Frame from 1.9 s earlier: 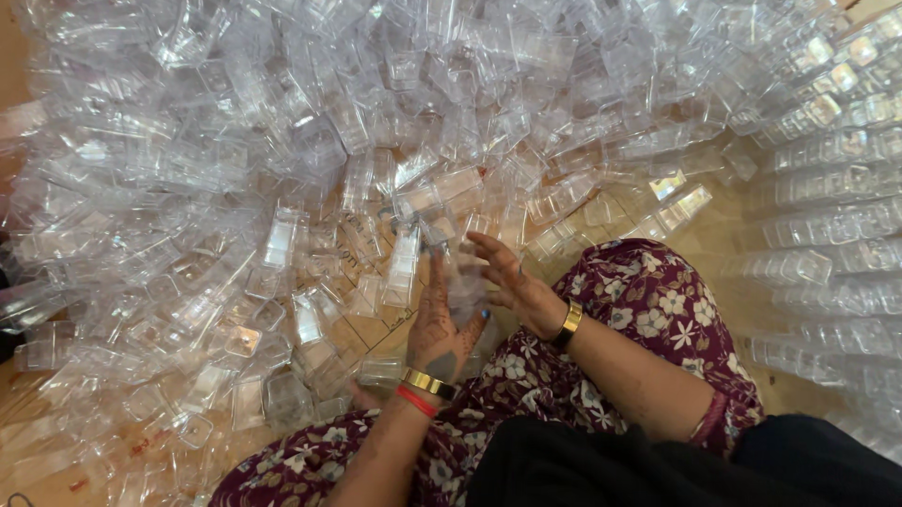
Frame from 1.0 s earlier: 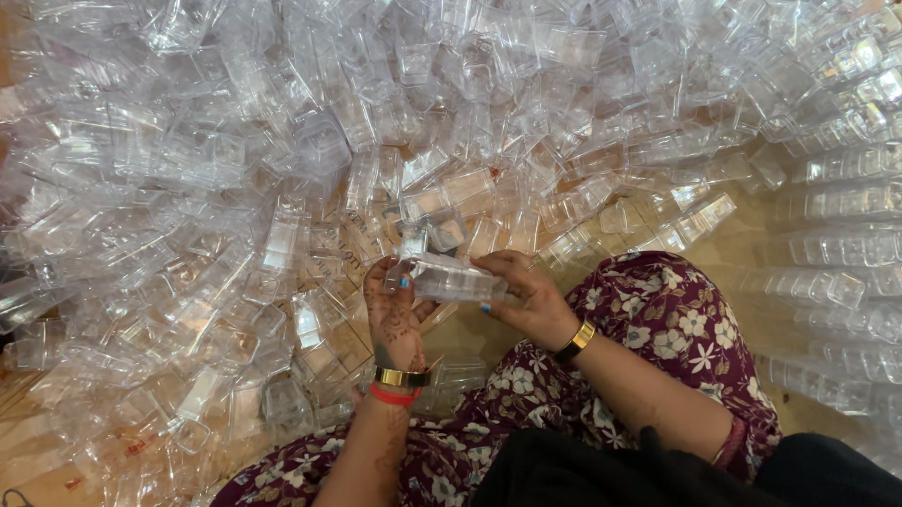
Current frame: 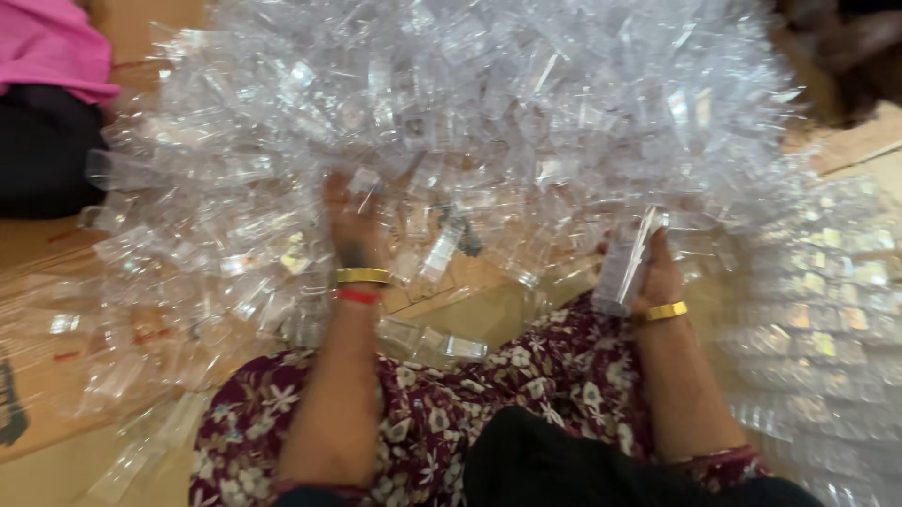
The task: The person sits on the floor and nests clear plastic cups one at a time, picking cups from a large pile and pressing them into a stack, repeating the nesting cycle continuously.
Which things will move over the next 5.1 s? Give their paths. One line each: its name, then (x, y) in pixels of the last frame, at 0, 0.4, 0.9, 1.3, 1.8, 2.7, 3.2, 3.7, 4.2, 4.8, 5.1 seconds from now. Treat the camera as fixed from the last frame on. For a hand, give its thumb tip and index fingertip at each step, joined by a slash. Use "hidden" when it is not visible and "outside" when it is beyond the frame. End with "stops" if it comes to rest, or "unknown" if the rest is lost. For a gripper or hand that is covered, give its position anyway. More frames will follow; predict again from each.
stack of clear plastic cups: hidden hidden hidden (501, 270) (507, 238) (489, 229) (491, 237) (501, 244) (491, 241) stops
left hand: (348, 181)/(336, 155) (272, 227)/(220, 232) (378, 246)/(363, 233) (492, 306)/(494, 274) (418, 221)/(436, 219) (464, 221)/(472, 204) (479, 221)/(484, 200) (435, 234)/(428, 211) (441, 237)/(432, 225) (456, 220)/(449, 216) (425, 196)/(405, 183)
right hand: (659, 231)/(628, 223) (676, 342)/(682, 317) (655, 302)/(671, 276) (511, 276)/(503, 243) (520, 255)/(505, 215) (497, 250)/(488, 243) (495, 262)/(485, 226) (503, 258)/(510, 223) (494, 274)/(496, 232) (495, 268)/(501, 229) (501, 265)/(509, 226)

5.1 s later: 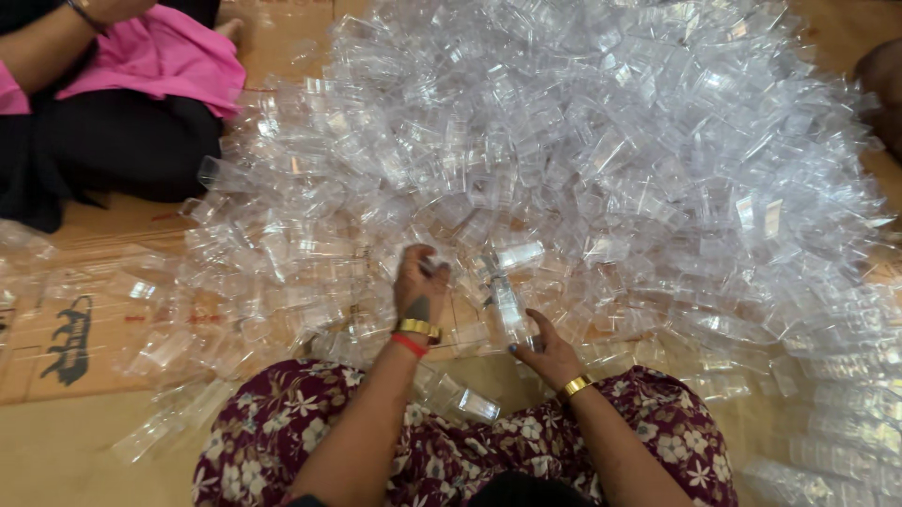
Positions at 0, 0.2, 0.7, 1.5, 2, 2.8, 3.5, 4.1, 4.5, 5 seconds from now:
stack of clear plastic cups: (513, 318) (514, 323) (520, 328) (506, 351) (475, 358) (507, 334) (495, 361) (529, 330) (527, 333) (643, 357)
left hand: (447, 266)/(430, 250) (329, 297)/(303, 261) (175, 498)/(158, 485) (405, 282)/(372, 247) (446, 343)/(455, 343) (441, 329)/(438, 309) (466, 306)/(471, 293) (467, 304)/(460, 270) (430, 307)/(412, 262) (403, 288)/(378, 244)
right hand: (513, 351)/(531, 309) (519, 352)/(541, 310) (516, 360)/(534, 313) (519, 340)/(513, 326) (476, 372)/(474, 322) (519, 307)/(508, 292) (478, 349)/(481, 303) (550, 296)/(503, 281) (552, 295)/(519, 282) (647, 329)/(678, 302)

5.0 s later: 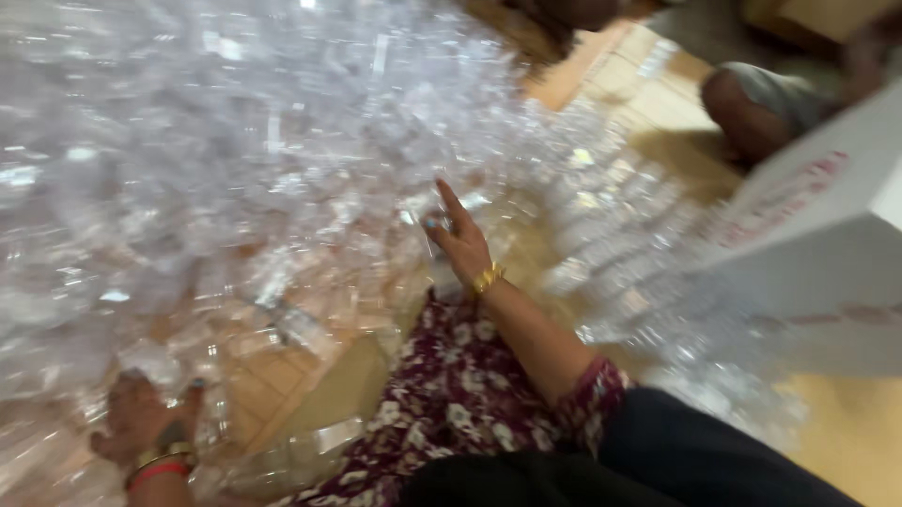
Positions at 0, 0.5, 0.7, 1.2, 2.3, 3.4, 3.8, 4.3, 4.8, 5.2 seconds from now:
stack of clear plastic cups: hidden (173, 373) (153, 383) (73, 376) (310, 312) (305, 331) (301, 334) (270, 334) (298, 322) (285, 320)
left hand: (207, 373)/(135, 358) (200, 368)/(138, 366) (175, 362)/(118, 369) (46, 424)/(31, 399) (330, 336)/(288, 292) (302, 323)/(314, 295) (294, 320)/(299, 292) (245, 308)/(241, 305) (316, 335)/(281, 293) (294, 321)/(271, 290)
right hand: (429, 231)/(432, 193) (527, 281)/(533, 276) (521, 272)/(525, 255) (421, 276)/(433, 224) (354, 269)/(348, 267) (339, 328)/(316, 326) (334, 315)/(335, 300) (344, 345)/(341, 331) (333, 292)/(328, 296) (309, 292)/(305, 278)

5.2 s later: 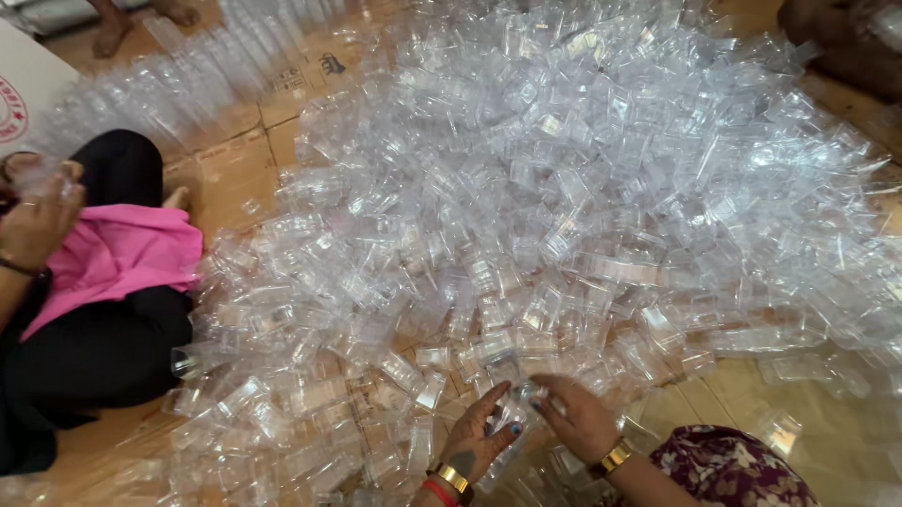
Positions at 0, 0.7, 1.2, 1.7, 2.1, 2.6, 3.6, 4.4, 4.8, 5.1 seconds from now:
stack of clear plastic cups: (507, 420) (477, 422) (513, 411) (497, 413) (497, 413) (504, 397) (537, 462) hidden hidden hidden
left hand: (517, 428)/(506, 382) (491, 404)/(468, 381) (526, 430)/(497, 380) (504, 409)/(479, 363) (468, 390)/(454, 369) (459, 391)/(454, 381) (481, 409)/(497, 402) (494, 481)/(483, 425) (509, 504)/(526, 462) (501, 470)/(516, 442)
right hand: (540, 402)/(538, 382) (580, 408)/(589, 379) (558, 390)/(556, 387) (544, 418)/(538, 371) (519, 467)/(514, 391) (527, 433)/(532, 373) (520, 458)/(510, 383) (859, 482)/(857, 449) (782, 461)/(778, 437) (691, 434)/(748, 376)

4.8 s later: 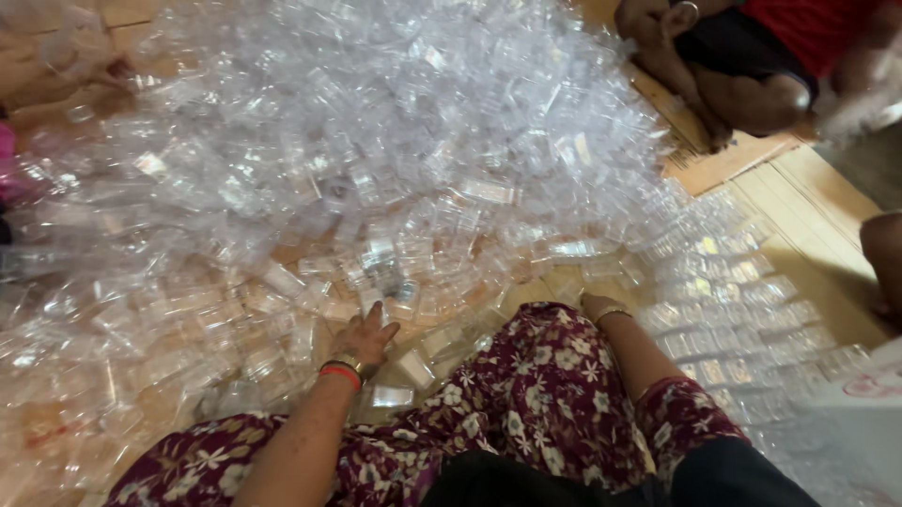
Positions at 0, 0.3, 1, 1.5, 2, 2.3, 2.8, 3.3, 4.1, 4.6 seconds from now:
stack of clear plastic cups: hidden hidden (413, 332) (482, 320) (440, 354) (441, 360) (467, 349) (458, 314) (421, 309) (569, 276)
left hand: (380, 357)/(395, 327) (374, 331)/(388, 312) (385, 306)/(396, 301) (421, 345)/(412, 332) (382, 315)/(395, 301) (390, 325)/(404, 316) (389, 299)/(392, 281) (453, 327)/(431, 294) (418, 328)/(394, 288) (358, 308)/(306, 277)
right hand: (573, 309)/(573, 297) (517, 291)/(557, 253) (424, 356)/(425, 299) (515, 280)/(465, 272) (439, 356)/(429, 306) (443, 364)/(418, 310) (476, 318)/(428, 293) (474, 289)/(475, 270) (423, 314)/(444, 268) (589, 248)/(573, 242)

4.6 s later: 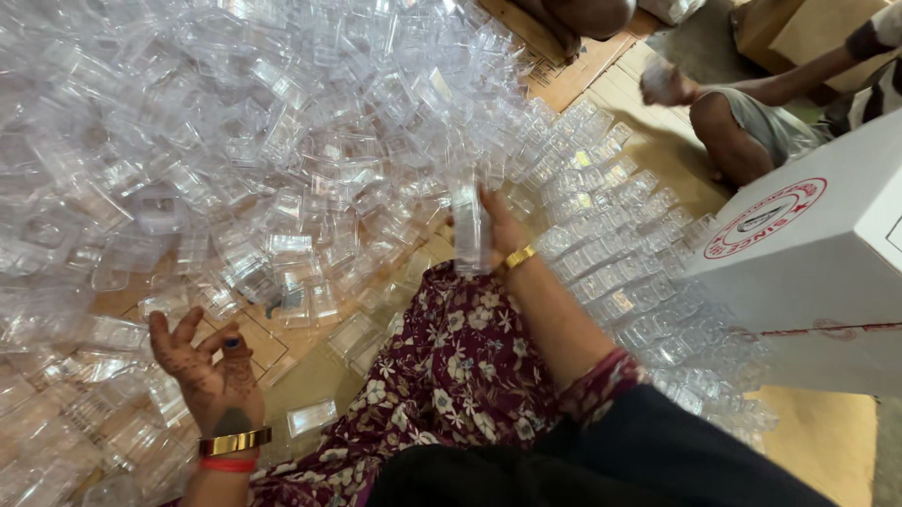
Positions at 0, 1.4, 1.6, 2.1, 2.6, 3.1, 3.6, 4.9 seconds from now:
stack of clear plastic cups: hidden hidden hidden (314, 305) (324, 345) (345, 287) (316, 321) (360, 292)
left hand: (239, 337)/(157, 321) (305, 339)/(276, 299) (308, 317)/(288, 278) (255, 357)/(222, 320) (307, 345)/(290, 305) (325, 338)/(310, 310) (285, 308)/(288, 292) (330, 363)/(314, 324)
right hand: (480, 189)/(464, 186) (355, 317)/(359, 291) (303, 358)/(318, 314) (329, 321)/(323, 286) (331, 356)/(304, 318) (340, 270)/(338, 256) (318, 335)/(293, 293) (339, 270)/(347, 249)

